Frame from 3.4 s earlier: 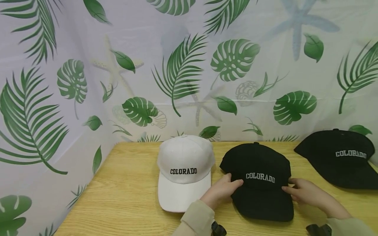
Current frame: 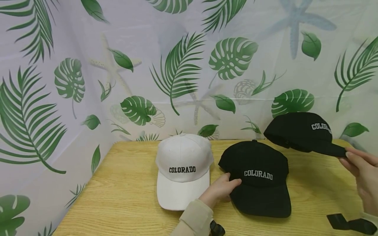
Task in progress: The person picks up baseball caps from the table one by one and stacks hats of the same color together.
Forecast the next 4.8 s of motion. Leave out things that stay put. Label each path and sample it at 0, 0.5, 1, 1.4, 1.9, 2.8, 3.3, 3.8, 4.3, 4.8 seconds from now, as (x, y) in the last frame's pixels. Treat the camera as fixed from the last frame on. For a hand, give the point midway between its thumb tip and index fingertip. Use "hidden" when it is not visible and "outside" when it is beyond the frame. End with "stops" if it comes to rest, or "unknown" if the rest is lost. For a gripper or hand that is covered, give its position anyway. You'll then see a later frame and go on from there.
black Colorado baseball cap: (257, 178) (257, 179) (259, 189) (259, 191) (253, 201) hidden hidden hidden hidden hidden
black Colorado baseball cap: (302, 134) (274, 141) (264, 152) (263, 154) (261, 164) (257, 172) (256, 175) stops
right hand: (342, 148) (313, 151) (283, 166) (284, 161) (264, 182) (271, 192) (269, 195) (269, 199) (287, 150) (279, 152)

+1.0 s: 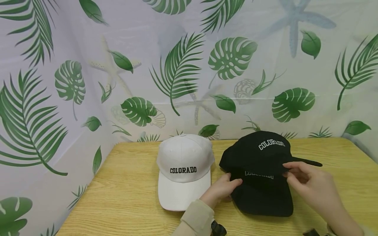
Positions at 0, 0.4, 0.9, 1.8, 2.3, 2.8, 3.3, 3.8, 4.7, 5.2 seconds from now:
black Colorado baseball cap: (260, 189) (261, 191) (254, 201) hidden hidden hidden hidden hidden hidden hidden
black Colorado baseball cap: (265, 152) (263, 154) (261, 164) (258, 172) (256, 175) (258, 176) stops
right hand: (284, 165) (285, 161) (265, 182) (273, 192) (270, 195) (271, 198) (288, 149) (280, 151) (278, 150) (293, 176)

